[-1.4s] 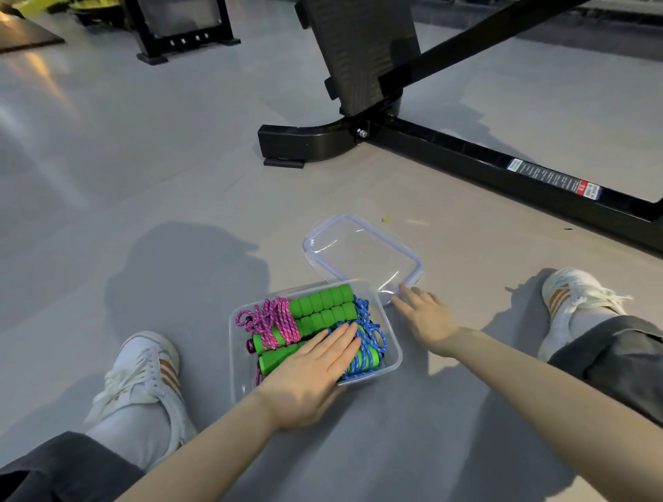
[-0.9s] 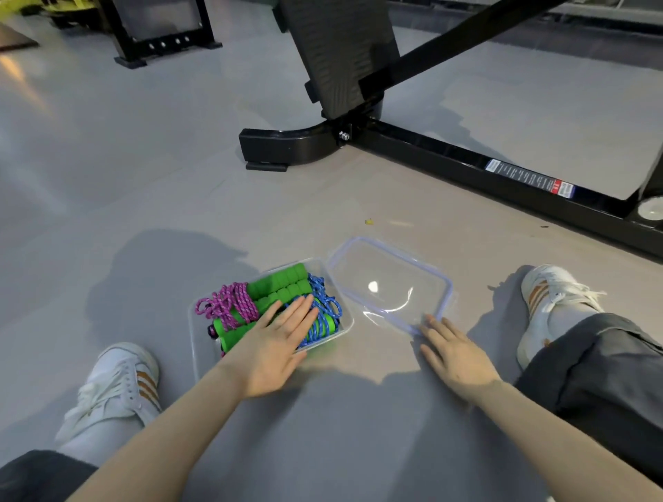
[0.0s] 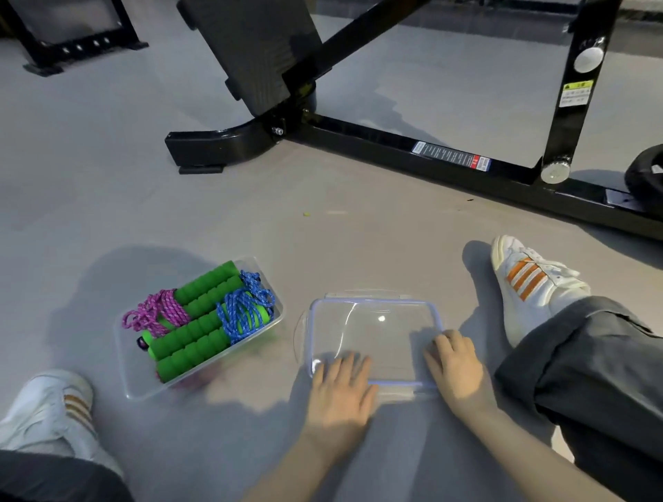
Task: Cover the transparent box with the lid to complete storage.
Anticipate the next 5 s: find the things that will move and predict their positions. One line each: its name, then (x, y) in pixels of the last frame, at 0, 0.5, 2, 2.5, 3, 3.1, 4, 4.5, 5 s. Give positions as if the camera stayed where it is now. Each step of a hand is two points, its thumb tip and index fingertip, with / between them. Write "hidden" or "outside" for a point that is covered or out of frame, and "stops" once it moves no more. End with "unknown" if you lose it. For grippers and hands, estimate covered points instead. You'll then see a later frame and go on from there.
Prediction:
transparent box of jump ropes: (199, 329) (199, 329) (277, 361) (292, 364) (295, 368) (295, 369) (290, 371) (291, 366) (270, 360)
clear lid with blue rim: (375, 344) (376, 347) (271, 350) (288, 356) (291, 362) (291, 363) (286, 363) (287, 359) (266, 356)
left hand: (372, 393)/(362, 383) (346, 383)/(332, 369) (231, 380)/(222, 353) (290, 375)/(272, 356) (295, 372)/(275, 348) (295, 372)/(274, 347) (311, 427)/(279, 353) (304, 414)/(276, 357) (223, 389)/(256, 331)
right hand: (430, 366)/(441, 362) (429, 348)/(439, 325) (325, 327)/(352, 293) (339, 333)/(355, 305) (310, 351)/(318, 314) (309, 352)/(316, 314) (329, 409)/(306, 339) (329, 401)/(308, 343) (283, 409)/(285, 371)

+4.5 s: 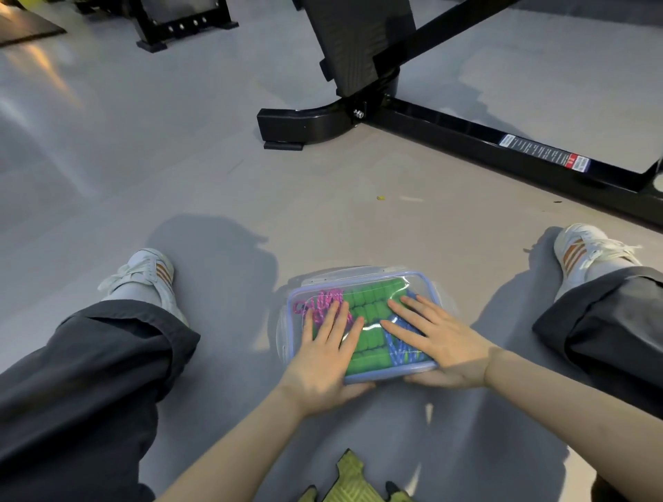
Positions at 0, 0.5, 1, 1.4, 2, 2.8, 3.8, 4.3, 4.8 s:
transparent box of jump ropes: (363, 333) (346, 324) (355, 316) (364, 317) (368, 316) (352, 324) (339, 310) (343, 306) (344, 304)
clear lid with blue rim: (363, 326) (345, 319) (354, 310) (363, 312) (367, 311) (351, 317) (338, 305) (343, 301) (344, 300)
left hand: (375, 377)/(350, 323) (302, 341)/(336, 296) (361, 330)/(349, 305) (363, 386)/(352, 320) (324, 369)/(338, 317) (363, 383)/(361, 311) (377, 364)/(346, 314) (364, 371)/(347, 321) (369, 397)/(342, 335)
right hand: (399, 369)/(383, 315) (363, 366)/(361, 335) (384, 348)/(376, 316) (384, 381)/(375, 315) (346, 376)/(363, 339) (391, 359)/(371, 308) (377, 367)/(364, 313) (377, 346)/(365, 305) (391, 312)/(380, 297)

